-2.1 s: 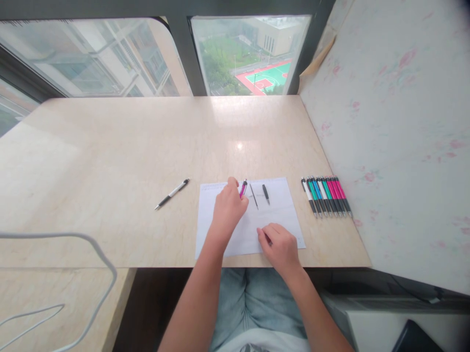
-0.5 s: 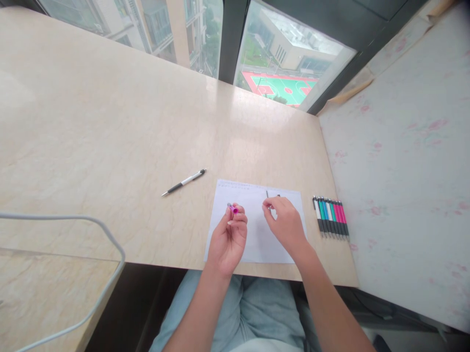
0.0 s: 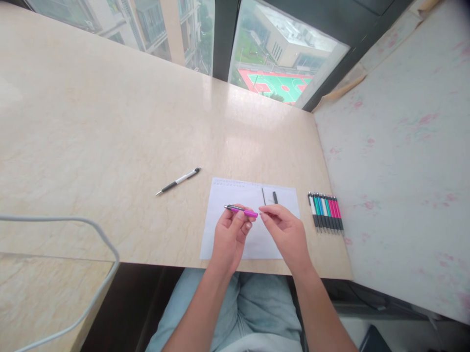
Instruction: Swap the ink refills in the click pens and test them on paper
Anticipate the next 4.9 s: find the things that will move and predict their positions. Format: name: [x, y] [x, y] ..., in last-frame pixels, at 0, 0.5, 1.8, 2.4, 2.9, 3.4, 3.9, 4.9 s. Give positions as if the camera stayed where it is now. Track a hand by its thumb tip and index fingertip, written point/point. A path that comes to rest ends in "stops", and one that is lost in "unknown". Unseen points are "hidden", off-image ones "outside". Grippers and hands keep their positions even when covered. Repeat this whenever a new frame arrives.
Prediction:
thin ink refill: [264, 198] [264, 198] [264, 198] [258, 203] [264, 223] [283, 221] [272, 224] [270, 227]
right hand: [264, 215]/[258, 213] [265, 219]/[261, 215] [271, 221]/[269, 216] [269, 215]/[265, 208] [270, 229]/[265, 228] [297, 226]/[296, 223] [278, 230]/[276, 227] [273, 230]/[270, 232]

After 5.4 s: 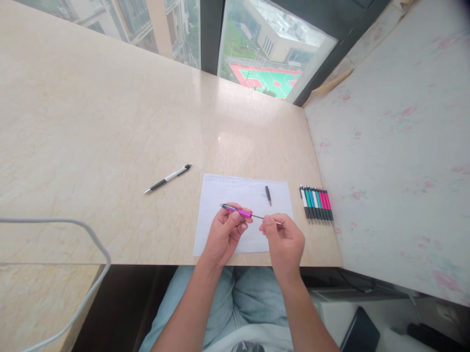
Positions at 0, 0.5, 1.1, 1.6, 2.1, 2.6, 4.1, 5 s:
thin ink refill: [264, 218] [259, 217] [259, 216] [257, 214] [256, 210] stops
left hand: [240, 213]/[239, 209] [237, 211]/[238, 207] [237, 211]/[238, 207] [234, 209]/[235, 205] [234, 207]/[234, 203] [234, 207]/[234, 204] [236, 206]/[234, 202] [232, 206]/[233, 203]
right hand: [267, 218]/[264, 228] [261, 220]/[259, 219] [259, 221]/[259, 221] [266, 212]/[261, 207] [265, 197]/[261, 199] [269, 208]/[266, 205] [278, 212]/[276, 209] [259, 212]/[258, 207]

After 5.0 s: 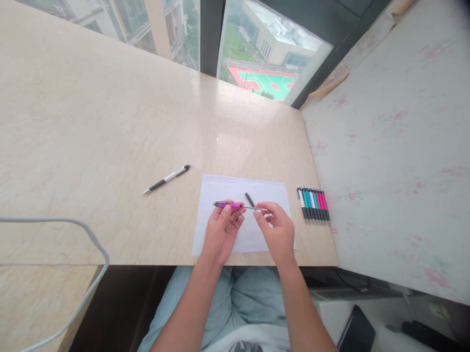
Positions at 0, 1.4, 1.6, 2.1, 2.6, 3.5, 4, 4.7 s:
pink click pen barrel: [229, 205] [232, 205] [231, 205] [234, 206] stops
black pen grip section: [250, 199] [279, 211] [281, 211] [257, 209] [259, 211] [260, 210] [264, 214] [261, 211]
left hand: [231, 206]/[232, 203] [234, 207]/[233, 203] [234, 207]/[233, 202] [237, 208]/[236, 205] stops
right hand: [257, 212]/[257, 207] [289, 214]/[289, 209] [294, 213]/[292, 210] [266, 213]/[265, 209] [268, 212]/[266, 216] [272, 215]/[269, 211] [275, 211]/[274, 229] [272, 216]/[270, 212]

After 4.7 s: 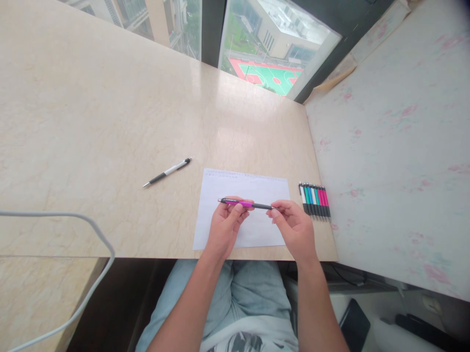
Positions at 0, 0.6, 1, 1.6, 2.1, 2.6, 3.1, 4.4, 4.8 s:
pink click pen barrel: [238, 203] [238, 203] [241, 205] [240, 204] [238, 204] [239, 205] [235, 202] [336, 222] [336, 223]
black pen grip section: [263, 206] [263, 207] [265, 209] [264, 209] [263, 206] [266, 209] [258, 218] [305, 225] [305, 224]
left hand: [242, 204]/[241, 202] [243, 204]/[242, 202] [244, 206]/[244, 203] [244, 205]/[243, 203] [242, 205]/[242, 202] [243, 207]/[243, 204] [237, 204]/[241, 202] [240, 212]/[243, 217] [242, 212]/[245, 218]
right hand: [274, 211]/[273, 208] [274, 209]/[271, 211] [277, 206]/[276, 224] [276, 207]/[273, 226] [274, 206]/[272, 216] [263, 211]/[262, 209] [280, 221]/[259, 217] [362, 218]/[341, 230] [363, 216]/[343, 232]

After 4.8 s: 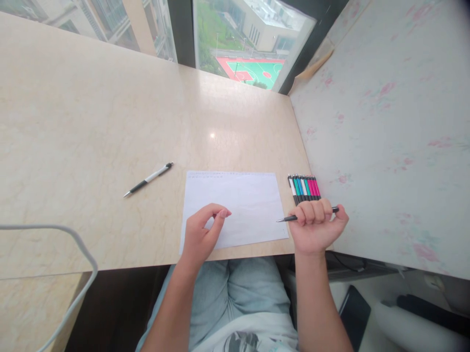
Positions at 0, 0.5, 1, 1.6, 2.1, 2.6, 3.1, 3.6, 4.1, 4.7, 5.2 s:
pink click pen barrel: [320, 213] [321, 212] [320, 213] [288, 209] [258, 179] [250, 179] [254, 183] [250, 179] [249, 180] [254, 183] [250, 181]
black pen grip section: [290, 218] [291, 218] [290, 219] [273, 213] [238, 178] [233, 178] [237, 177] [233, 178] [233, 179] [237, 176] [234, 178]
left hand: [223, 213]/[228, 218] [224, 214]/[228, 218] [224, 214]/[228, 218] [225, 216]/[227, 205] stops
right hand: [344, 204]/[327, 222] [350, 204]/[328, 222] [344, 203]/[328, 221] [294, 192]/[269, 204] [233, 169]/[235, 180] [229, 169]/[234, 182] [232, 168]/[231, 175] [230, 169]/[234, 181] [230, 169]/[234, 182] [232, 168]/[233, 176] [230, 169]/[234, 182]

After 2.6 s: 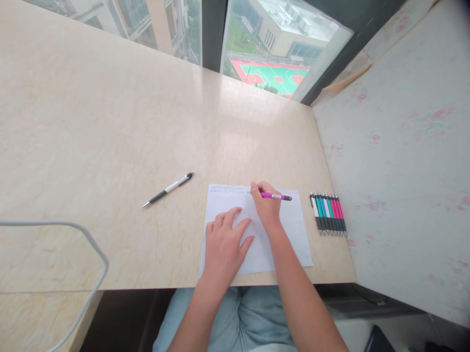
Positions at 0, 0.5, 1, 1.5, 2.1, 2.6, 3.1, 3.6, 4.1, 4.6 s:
pink click pen barrel: [275, 197] [281, 202] [276, 197] [275, 197] [281, 202] [277, 199] [275, 199] [277, 198] [275, 199] [292, 198]
black pen grip section: [257, 194] [262, 193] [257, 194] [257, 194] [262, 192] [258, 194] [257, 194] [259, 193] [257, 193] [269, 194]
right hand: [254, 184]/[257, 198] [258, 183]/[255, 190] [255, 183]/[258, 196] [255, 183]/[258, 197] [257, 183]/[257, 190] [255, 183]/[258, 198] [255, 184]/[259, 198] [257, 183]/[260, 198] [256, 184]/[260, 199] [270, 182]/[266, 195]

